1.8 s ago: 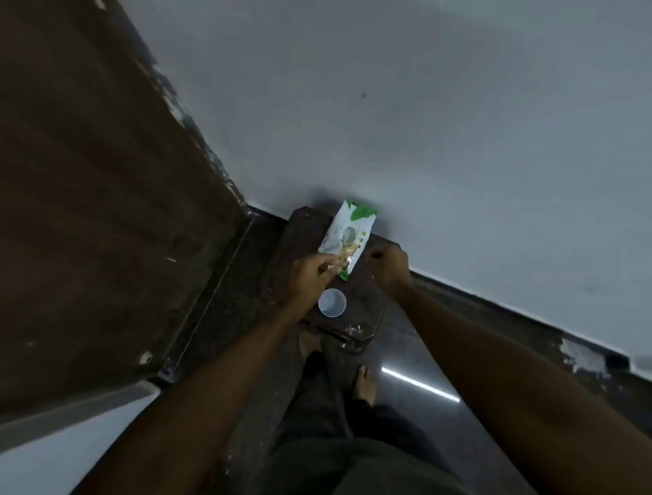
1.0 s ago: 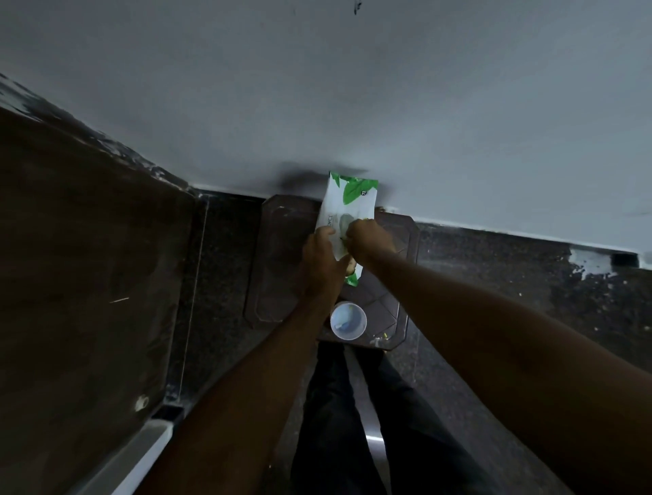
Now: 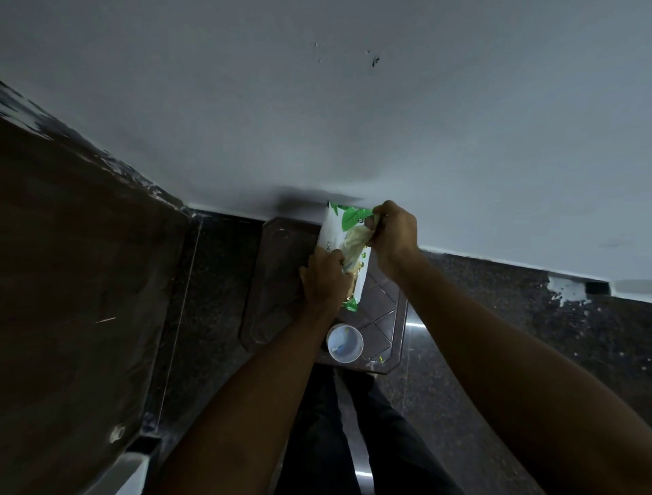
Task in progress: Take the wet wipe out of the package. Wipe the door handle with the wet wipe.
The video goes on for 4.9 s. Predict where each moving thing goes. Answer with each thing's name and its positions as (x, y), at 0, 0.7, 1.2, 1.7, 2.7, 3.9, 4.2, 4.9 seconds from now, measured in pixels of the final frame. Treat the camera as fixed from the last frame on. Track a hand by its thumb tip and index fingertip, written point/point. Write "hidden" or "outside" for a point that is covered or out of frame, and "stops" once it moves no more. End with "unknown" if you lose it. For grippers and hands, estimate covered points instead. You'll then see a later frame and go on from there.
pale green wet wipe: (358, 240) (341, 242) (266, 264) (51, 462) hidden hidden hidden hidden
left hand: (347, 275)/(341, 264) (339, 258)/(338, 247) (262, 266)/(257, 251) (28, 473)/(26, 459) unknown
right hand: (375, 219)/(378, 221) (351, 233)/(350, 231) (281, 266)/(272, 258) (65, 444)/(53, 437) unknown

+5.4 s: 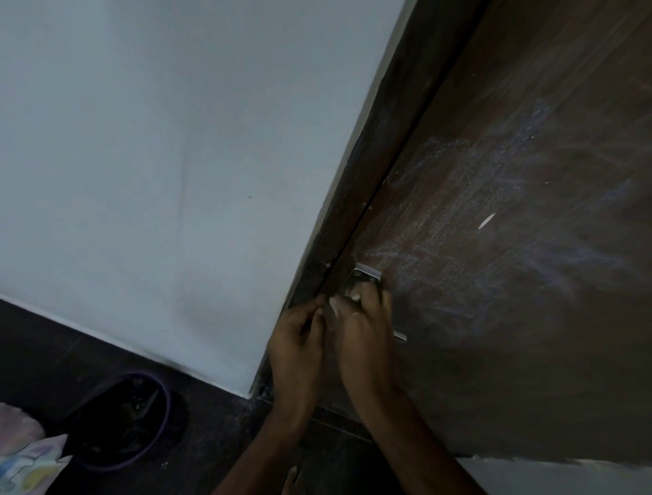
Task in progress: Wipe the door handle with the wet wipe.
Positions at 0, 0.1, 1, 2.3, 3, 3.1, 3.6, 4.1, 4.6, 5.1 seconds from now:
pale green wet wipe: (338, 302) (339, 302) (341, 298) (349, 301) (347, 305) (348, 309) (349, 314) (358, 313) (389, 330) (401, 339)
left hand: (321, 311)/(327, 294) (327, 310)/(335, 292) (335, 298)/(336, 288) (345, 307)/(343, 296) (345, 334)/(358, 335) (347, 334)/(360, 329) (326, 319)/(328, 303) (340, 323)/(341, 306) (361, 334)/(364, 316) (366, 335)/(367, 319)
right hand: (339, 315)/(336, 299) (337, 308)/(335, 294) (370, 302)/(366, 287) (377, 313)/(372, 296) (350, 333)/(352, 300) (356, 341)/(352, 312) (353, 326)/(349, 303) (359, 318)/(356, 302) (389, 329)/(385, 315) (405, 337)/(399, 337)

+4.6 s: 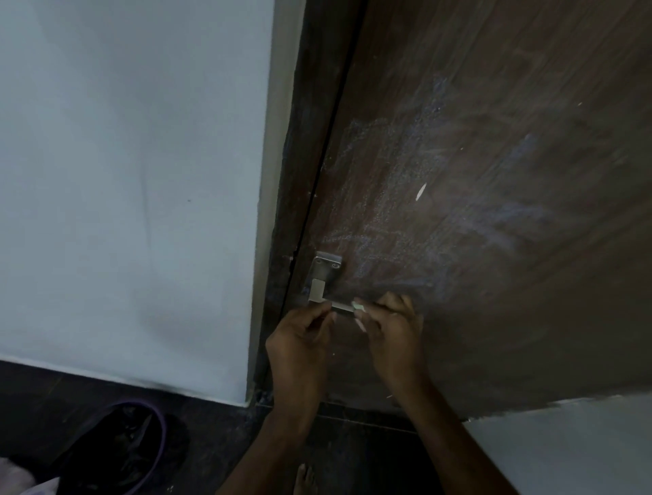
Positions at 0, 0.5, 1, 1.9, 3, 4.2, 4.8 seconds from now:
pale green wet wipe: (359, 311) (371, 318) (335, 305) (343, 300) (329, 299) (307, 288) (316, 306)
left hand: (331, 319)/(331, 301) (336, 319)/(334, 304) (311, 317)/(308, 303) (298, 320)/(296, 296) (304, 322)/(300, 296) (292, 312)/(296, 289) (308, 312)/(310, 297)
right hand: (358, 310)/(353, 298) (374, 315)/(370, 317) (321, 313)/(319, 317) (340, 309)/(337, 318) (336, 310)/(334, 299) (320, 304)/(306, 278) (330, 315)/(327, 300)

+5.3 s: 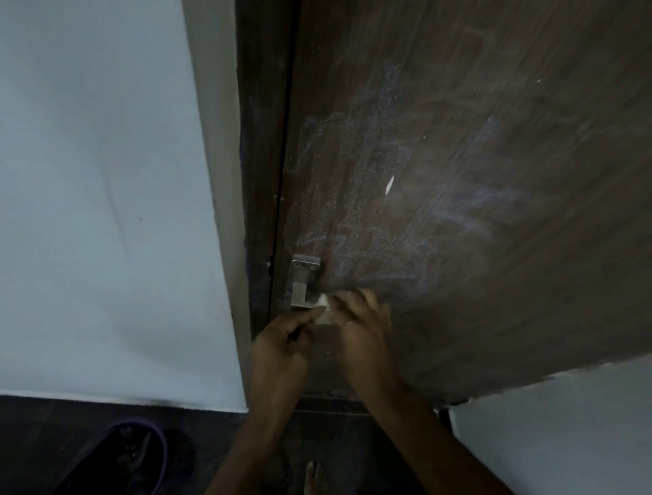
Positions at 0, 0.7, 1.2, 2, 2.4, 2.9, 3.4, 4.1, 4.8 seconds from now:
pale green wet wipe: (324, 308) (361, 313) (348, 315) (285, 307) (291, 261) (267, 266) (296, 276) (313, 277) (308, 270)
left hand: (309, 327)/(322, 309) (332, 326)/(331, 312) (334, 326)/(331, 313) (279, 313)/(274, 300) (287, 300)/(282, 281) (269, 298)/(264, 270) (285, 291)/(282, 272) (297, 287)/(287, 271) (288, 285)/(280, 265)
right hand: (339, 322)/(330, 300) (363, 318)/(360, 311) (348, 325)/(338, 316) (282, 322)/(270, 315) (291, 265)/(279, 259) (269, 293)/(265, 277) (303, 295)/(300, 276) (323, 294)/(320, 281) (318, 281)/(319, 269)

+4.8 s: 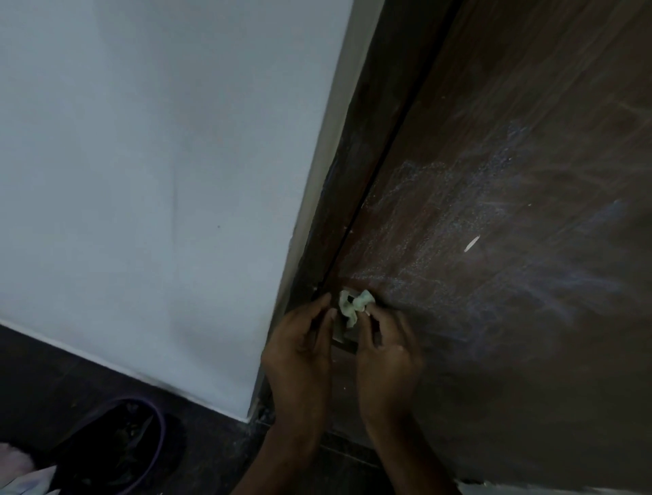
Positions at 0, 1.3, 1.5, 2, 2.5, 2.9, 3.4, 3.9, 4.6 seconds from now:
pale green wet wipe: (354, 305) (329, 311) (323, 328) (319, 326) (362, 327) (355, 324) (362, 315) (368, 300) (335, 284)
left hand: (332, 317)/(330, 295) (325, 323)/(321, 310) (320, 338)/(317, 327) (324, 336)/(323, 328) (357, 346)/(366, 334) (339, 350)/(344, 357) (319, 321)/(322, 302) (332, 318)/(335, 295) (315, 319)/(316, 289)
right hand: (362, 319)/(366, 307) (353, 336)/(341, 323) (353, 345)/(341, 334) (353, 374)/(337, 367) (374, 326)/(369, 328) (353, 318)/(357, 336) (358, 311)/(360, 308) (362, 305)/(369, 295) (334, 298)/(330, 284)

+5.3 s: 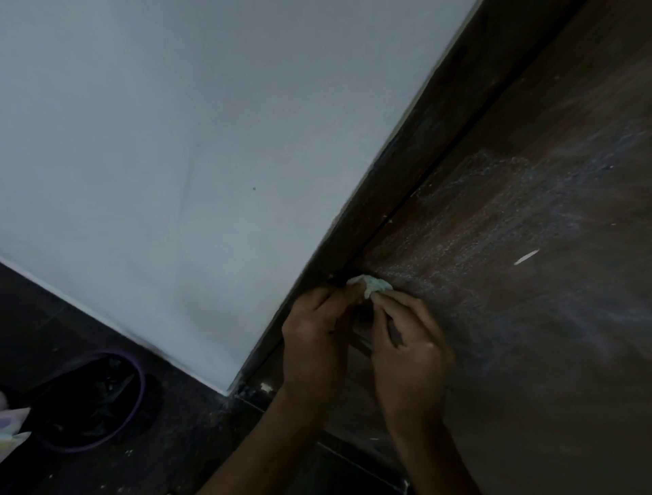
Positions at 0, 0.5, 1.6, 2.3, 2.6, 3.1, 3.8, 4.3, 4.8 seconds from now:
pale green wet wipe: (371, 286) (338, 306) (352, 329) (357, 326) (360, 325) (364, 323) (324, 316) (319, 320) (336, 285)
left hand: (356, 301)/(356, 285) (329, 317)/(331, 308) (347, 345)/(353, 340) (358, 348)/(370, 351) (359, 341)/(372, 338) (348, 348)/(363, 344) (324, 326)/(331, 315) (309, 325)/(318, 320) (338, 313)/(346, 302)
right hand: (385, 309)/(380, 295) (383, 318)/(381, 305) (393, 334)/(391, 320) (360, 310)/(354, 348) (371, 314)/(362, 340) (359, 331)/(358, 351) (382, 323)/(371, 311) (359, 316)/(358, 293) (355, 289)/(353, 272)

